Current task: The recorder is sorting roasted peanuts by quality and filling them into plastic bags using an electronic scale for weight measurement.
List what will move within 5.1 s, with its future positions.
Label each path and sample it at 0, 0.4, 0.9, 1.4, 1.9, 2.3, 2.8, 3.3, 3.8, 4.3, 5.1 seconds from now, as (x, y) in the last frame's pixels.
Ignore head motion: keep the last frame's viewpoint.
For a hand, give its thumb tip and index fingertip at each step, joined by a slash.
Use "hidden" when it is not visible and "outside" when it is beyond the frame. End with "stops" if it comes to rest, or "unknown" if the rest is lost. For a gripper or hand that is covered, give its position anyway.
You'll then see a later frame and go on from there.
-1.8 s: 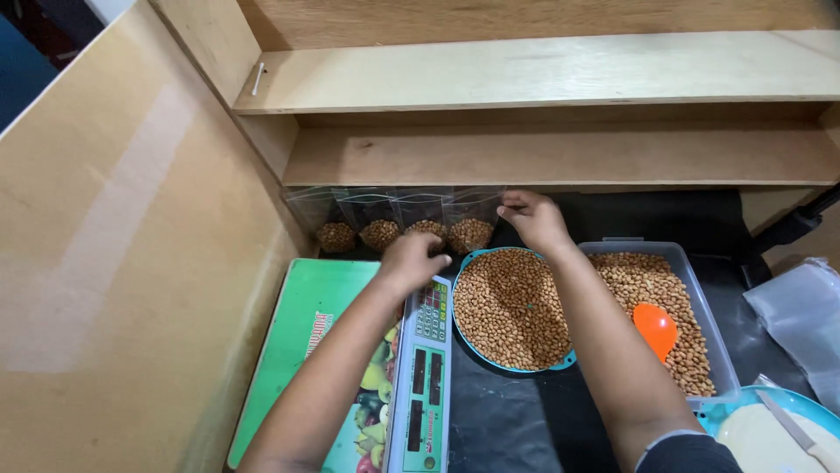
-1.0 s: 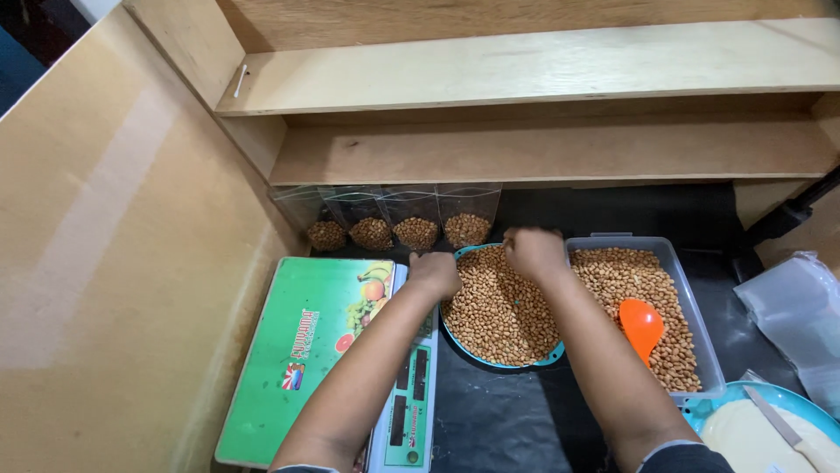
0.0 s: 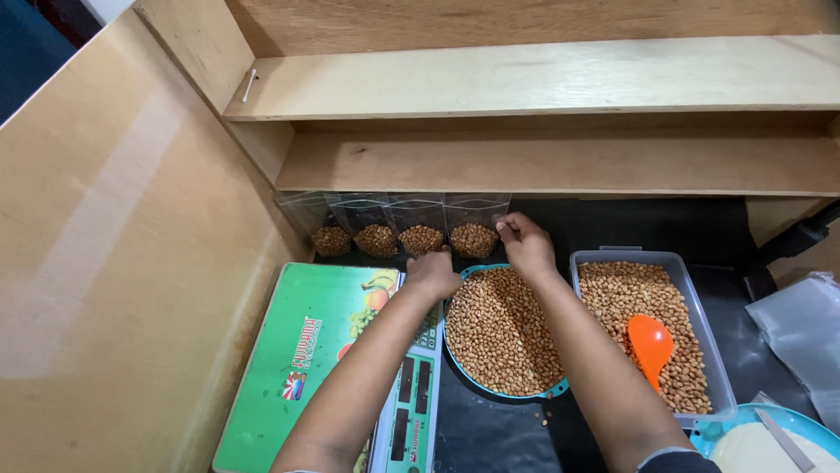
left hand: (454, 280)/(448, 265) (461, 295)/(456, 260) (542, 472)/(510, 378) outside/(522, 451) outside/(507, 443) (591, 472)/(590, 433) (556, 450)/(554, 433) (563, 453)/(554, 441) (555, 449)/(552, 439) (547, 446)/(548, 439) (547, 437)/(547, 431)
right hand: (498, 225)/(501, 221) (512, 237)/(522, 215) (708, 387)/(745, 328) outside outside outside (606, 449)/(599, 428) (581, 426)/(577, 409) (558, 446)/(560, 419) (556, 436)/(545, 409) (555, 426)/(555, 419)

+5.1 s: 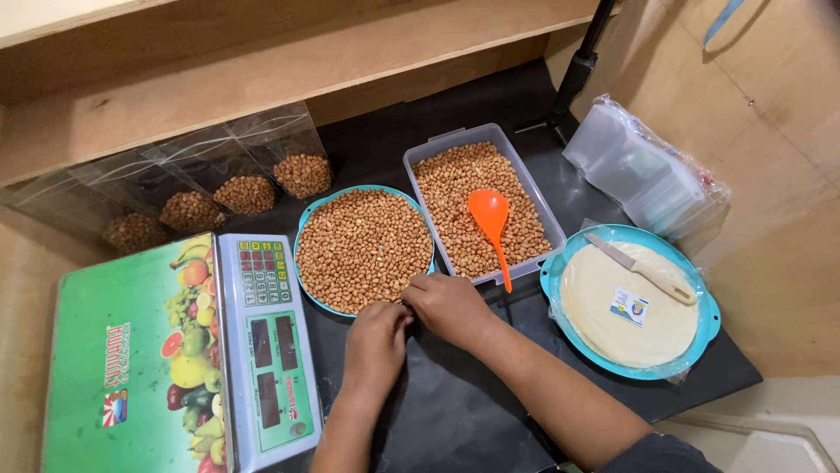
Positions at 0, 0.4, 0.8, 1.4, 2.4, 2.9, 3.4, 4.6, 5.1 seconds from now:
left hand: (407, 320)/(405, 314) (383, 304)/(381, 297) (381, 305)/(381, 296) (382, 307)/(383, 297) (403, 312)/(393, 285) (404, 311)/(393, 285) (403, 310)/(383, 281) (396, 324)/(399, 312) (403, 328)/(407, 310)
right hand: (413, 307)/(411, 301) (408, 301)/(410, 297) (406, 304)/(400, 294) (406, 301)/(402, 297) (427, 316)/(417, 309) (432, 316)/(420, 310) (425, 316)/(424, 313) (437, 309)/(436, 307) (434, 321)/(429, 310)

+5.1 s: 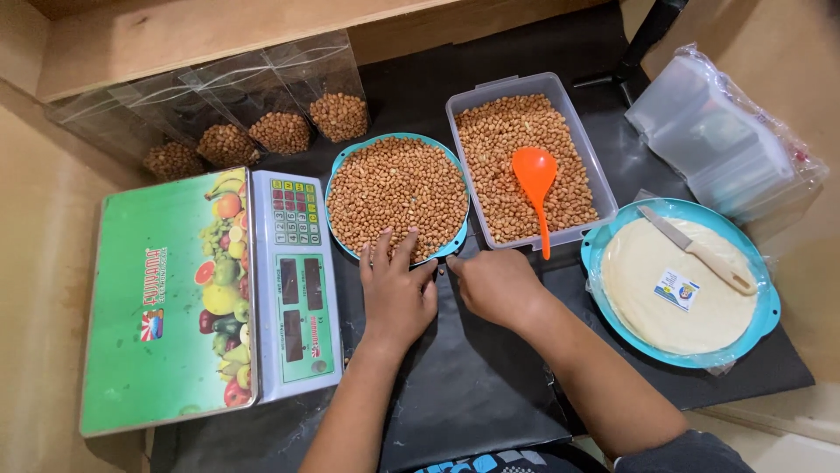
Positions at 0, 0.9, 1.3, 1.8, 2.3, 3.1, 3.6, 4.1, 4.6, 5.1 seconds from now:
left hand: (429, 284)/(434, 266) (411, 270)/(414, 263) (417, 275)/(423, 264) (417, 281)/(424, 268) (415, 279)/(417, 264) (418, 278)/(422, 257) (422, 280)/(422, 259) stops
right hand: (461, 280)/(457, 269) (474, 294)/(441, 258) (468, 289)/(440, 256) (463, 287)/(434, 263) (456, 279)/(441, 256) (450, 279)/(431, 257) (441, 281)/(429, 261) (439, 282)/(427, 261) (435, 276)/(433, 266) (436, 278)/(436, 273)

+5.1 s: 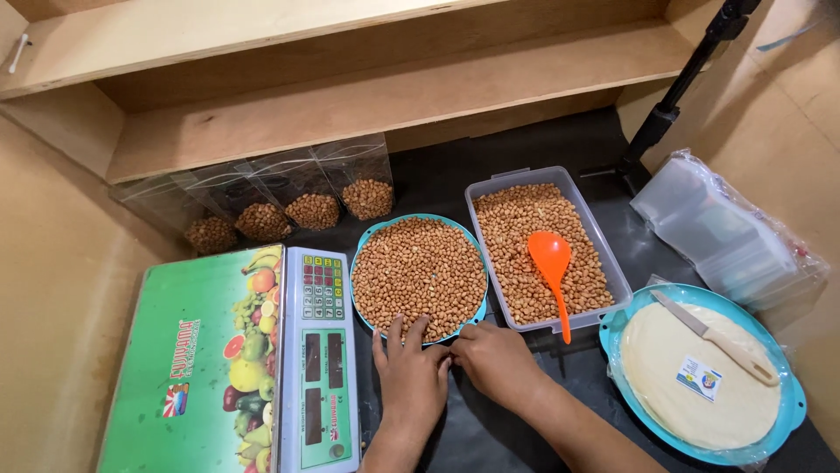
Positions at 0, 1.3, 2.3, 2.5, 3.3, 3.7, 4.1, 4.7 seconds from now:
left hand: (445, 363)/(448, 347) (451, 365)/(443, 354) (451, 366)/(444, 352) (450, 365)/(445, 353) (426, 336)/(414, 312) (442, 352)/(427, 311) (440, 352)/(424, 320) (423, 316)/(378, 277)
right hand: (458, 362)/(458, 357) (468, 360)/(468, 352) (471, 361)/(465, 354) (474, 360)/(469, 354) (453, 328)/(450, 318) (460, 334)/(451, 316) (489, 312)/(487, 299) (470, 297)/(477, 239)

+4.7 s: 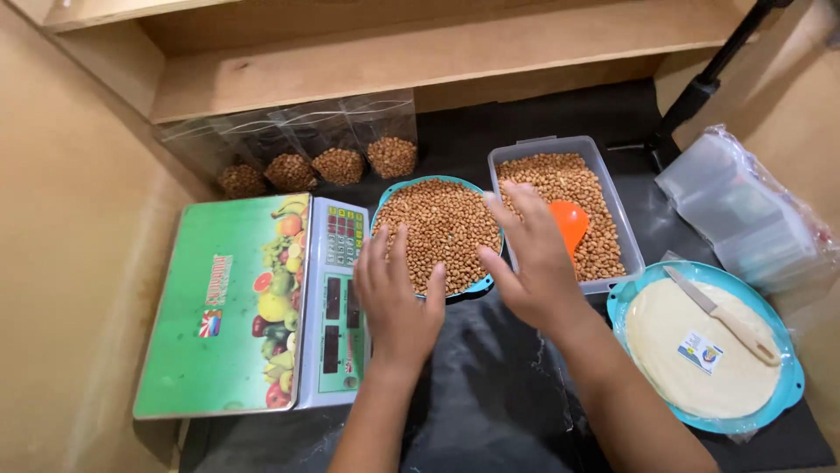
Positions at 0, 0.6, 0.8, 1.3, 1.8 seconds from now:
left hand: (439, 267)/(400, 226) (439, 251)/(418, 223) (436, 251)/(418, 218) (614, 311)/(608, 234) (710, 343)/(709, 262)
right hand: (485, 251)/(497, 196) (445, 261)/(441, 220) (449, 268)/(439, 223) outside outside

